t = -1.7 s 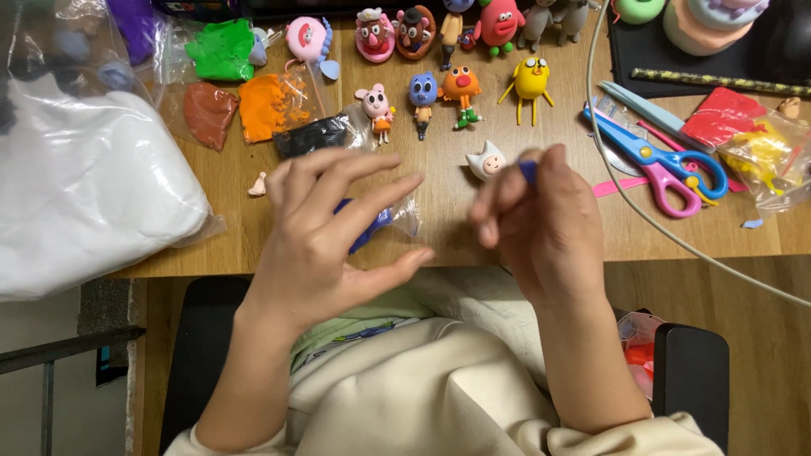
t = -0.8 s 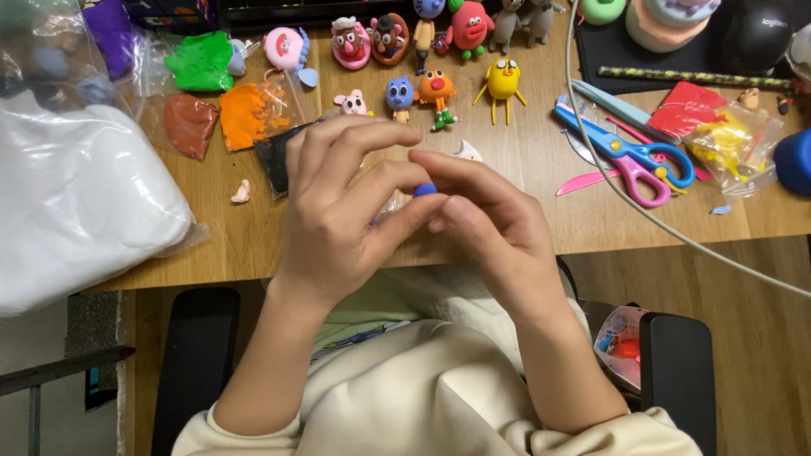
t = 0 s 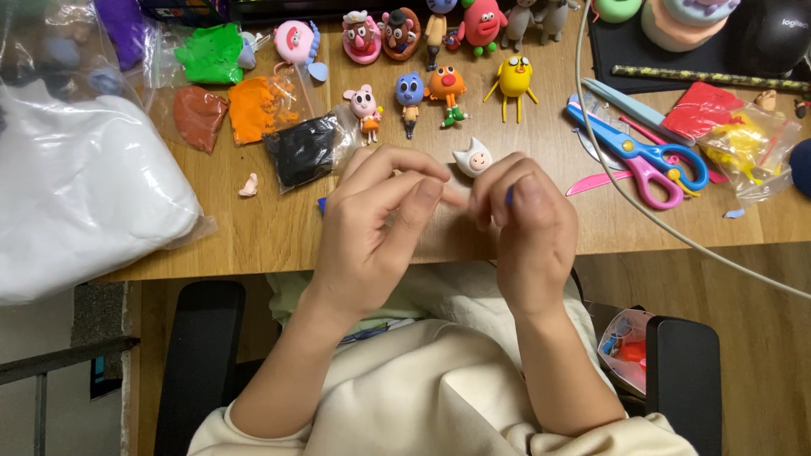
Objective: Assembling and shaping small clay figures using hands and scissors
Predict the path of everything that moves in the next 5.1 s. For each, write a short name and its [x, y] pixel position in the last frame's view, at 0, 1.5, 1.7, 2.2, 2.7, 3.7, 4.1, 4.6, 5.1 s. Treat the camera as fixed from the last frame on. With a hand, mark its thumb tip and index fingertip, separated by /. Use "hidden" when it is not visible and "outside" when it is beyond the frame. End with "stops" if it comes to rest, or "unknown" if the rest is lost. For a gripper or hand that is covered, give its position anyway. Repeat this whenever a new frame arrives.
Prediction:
clay figure with white hood and light blue body: [479, 161] [535, 160] [538, 167] [513, 182] [521, 183] [516, 211] [498, 213] stops
small piece of blue clay: [511, 196] [440, 203] hidden hidden hidden [438, 213] hidden hidden hidden
left hand: [434, 185]/[464, 201] [451, 201]/[449, 191] [443, 195]/[468, 171] [463, 224]/[495, 197] [468, 226]/[500, 195] [463, 208]/[485, 167] [463, 199]/[489, 194] [466, 207]/[481, 202] [467, 210]/[481, 200]
right hand: [529, 181]/[502, 223] [527, 173]/[551, 133] [533, 176]/[553, 137] [494, 209]/[544, 155] [496, 211]/[564, 164] [502, 241]/[551, 196] [487, 238]/[522, 205] [481, 236]/[517, 214] [524, 225]/[510, 193]

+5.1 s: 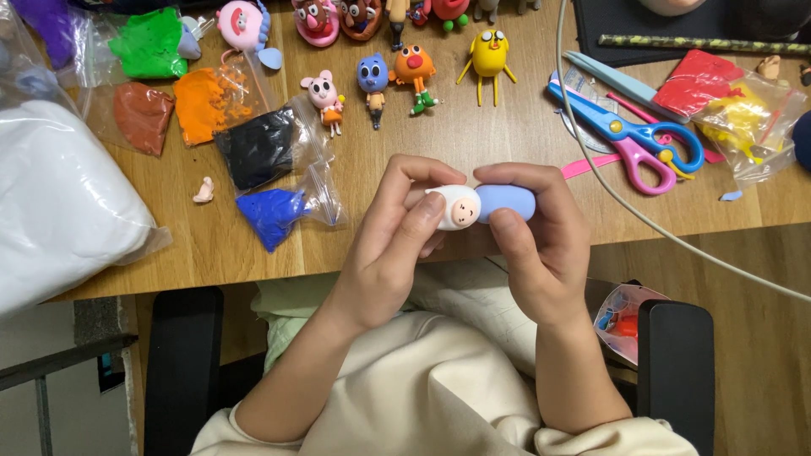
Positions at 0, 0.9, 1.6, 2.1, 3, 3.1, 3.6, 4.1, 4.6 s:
clay figure with white hood and light blue body: [479, 205] [471, 204] [474, 153] [464, 147] stops
small piece of blue clay: hidden hidden hidden [367, 200] [382, 205] [387, 203] [384, 211] [380, 218] [369, 224]
large bag of white clay: [66, 200] [66, 200] [66, 200] [66, 200] outside outside outside outside outside
left hand: [439, 201]/[456, 188] [418, 194]/[437, 173] [366, 168]/[394, 131] [331, 166]/[389, 108] outside outside outside outside [320, 246]/[254, 198]
right hand: [503, 214]/[489, 177] [474, 222]/[491, 184] [473, 177]/[501, 125] [376, 203]/[362, 164] [378, 206]/[383, 190] [382, 204]/[384, 192] [386, 207]/[383, 200] [389, 205]/[382, 183] [382, 204]/[378, 205]

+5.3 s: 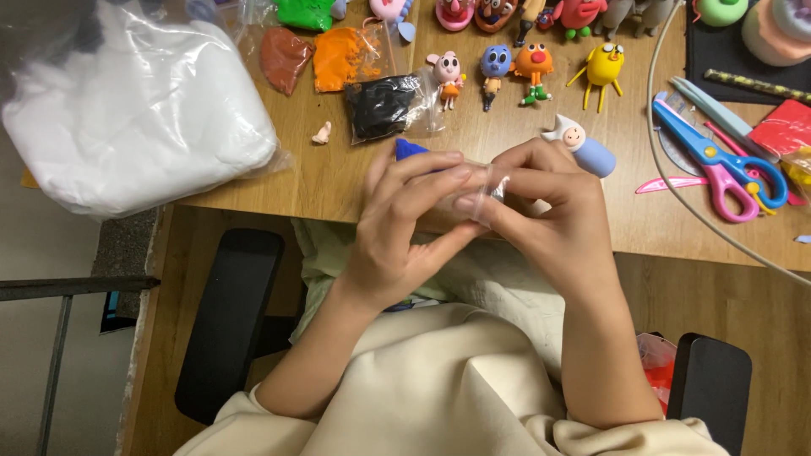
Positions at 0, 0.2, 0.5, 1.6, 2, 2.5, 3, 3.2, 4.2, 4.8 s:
large bag of white clay: [139, 108] [139, 108] [139, 108] [134, 109] [129, 112] [107, 125] [92, 211] [115, 234] [53, 188] [110, 115]
small bag of blue clay: [413, 153] [435, 172] [436, 173] [395, 161] stops
small piece of white clay: hidden hidden hidden hidden hidden hidden hidden hidden [686, 157] [577, 188]
left hand: [483, 218]/[464, 180] [494, 228]/[470, 183] [483, 219]/[472, 176] [86, 160]/outside [89, 178]/[44, 172] [92, 215]/outside outside outside [11, 230]/outside [8, 183]/outside
right hand: [465, 198]/[467, 191] [471, 199]/[476, 181] [476, 197]/[481, 183] [492, 187]/[498, 180] [505, 179]/[499, 154] [490, 213]/[502, 163] [494, 185]/[507, 169] [550, 169]/[555, 171] [682, 154]/[655, 112] [593, 190]/[554, 172]

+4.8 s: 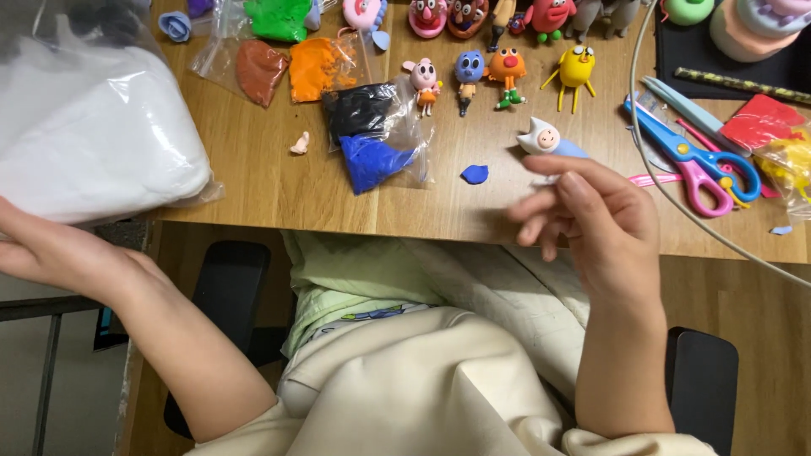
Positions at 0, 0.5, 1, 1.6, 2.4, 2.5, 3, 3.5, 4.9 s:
small piece of blue clay: [475, 174] [475, 174] [475, 174] [493, 182] [520, 196] [518, 192] [550, 5] [511, 87] [505, 131]
large bag of white clay: [91, 127] [114, 133] [129, 130] stops
small piece of white clay: [553, 180] [527, 180] [510, 201] [586, 220] [601, 218] [595, 220] [680, 2] [568, 75] [548, 113]
left hand: outside [8, 231]/outside [190, 300]/[213, 260] [483, 192]/[503, 154] [525, 212]/[505, 167] [522, 209]/[495, 169] [551, 32]/outside [513, 82]/[493, 57] [519, 152]/[529, 123]
right hand: [567, 180]/[531, 165] [521, 200]/[519, 154] [509, 202]/[511, 209] [588, 220]/[583, 208] [602, 223]/[605, 216] [593, 223]/[597, 220] [659, 42]/outside [568, 90]/[572, 37] [558, 113]/[578, 61]

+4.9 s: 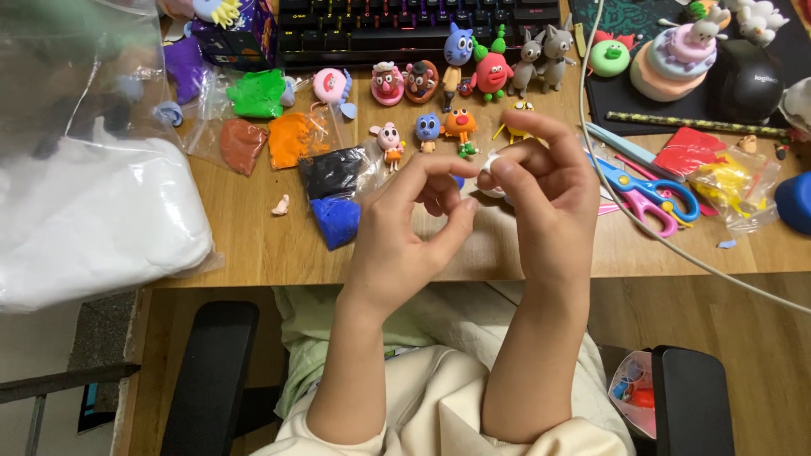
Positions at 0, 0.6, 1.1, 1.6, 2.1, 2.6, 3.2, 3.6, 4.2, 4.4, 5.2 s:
small piece of blue clay: [456, 182] [460, 178] [463, 166] [478, 140] [473, 158] [473, 154] [377, 156] [475, 163] [571, 147] [559, 152] [600, 151]
small piece of white clay: [490, 165] [481, 178] [479, 176] [470, 147] hidden hidden hidden hidden hidden hidden hidden
left hand: [467, 201]/[470, 177] [444, 201]/[435, 181] [458, 171]/[458, 149] [463, 163]/[464, 121] [453, 162]/[473, 143] [461, 169]/[468, 145] [374, 147]/[372, 141] [452, 181]/[472, 141] [399, 239]/[358, 148] [352, 231]/[334, 174] [339, 238]/[340, 191]
right hand: [498, 164]/[508, 120] [459, 183]/[459, 176] [462, 187]/[466, 161] [480, 152]/[482, 136] [485, 161]/[489, 127] [474, 156]/[466, 155] [408, 199]/[387, 159] [451, 174]/[496, 153] [575, 150]/[581, 138] [571, 150]/[566, 129] [612, 153]/[591, 112]

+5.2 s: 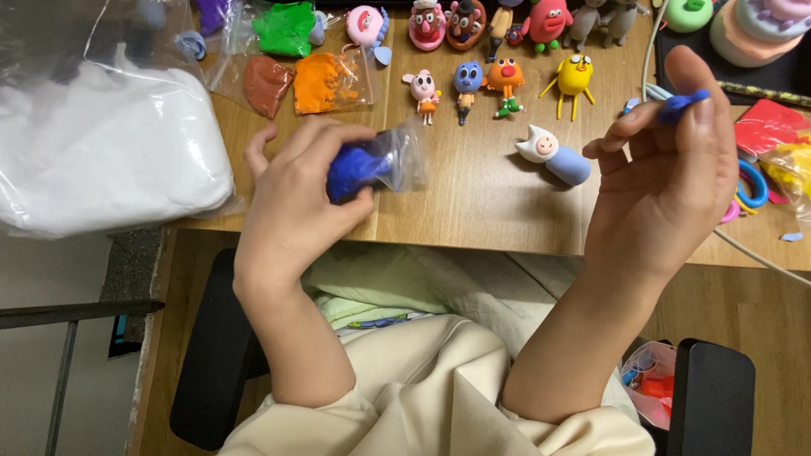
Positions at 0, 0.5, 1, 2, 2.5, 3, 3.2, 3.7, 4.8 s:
small piece of blue clay: [681, 105] [667, 103] [634, 102] [568, 137] [534, 141] [501, 134] [511, 136] [491, 113] [498, 120]
small bag of blue clay: [365, 168] [364, 166] [274, 75] [278, 130] stops
small bag of black clay: [380, 123] [385, 129] [277, 47] [277, 55] stops
left hand: [366, 190]/[370, 138] [382, 189]/[371, 135] [283, 94]/[256, 27] [309, 82]/[286, 32] [483, 132]/[484, 75] [506, 142]/[507, 101] [511, 138]/[504, 125] [488, 116]/[479, 63] [501, 106]/[507, 106]
right hand: [697, 107]/[675, 59] [694, 111]/[658, 55] [648, 118]/[625, 53] [582, 115]/[586, 85] [551, 104]/[520, 79] [529, 140]/[487, 68] [531, 136]/[496, 64] [504, 130]/[507, 93] [514, 126]/[508, 124]

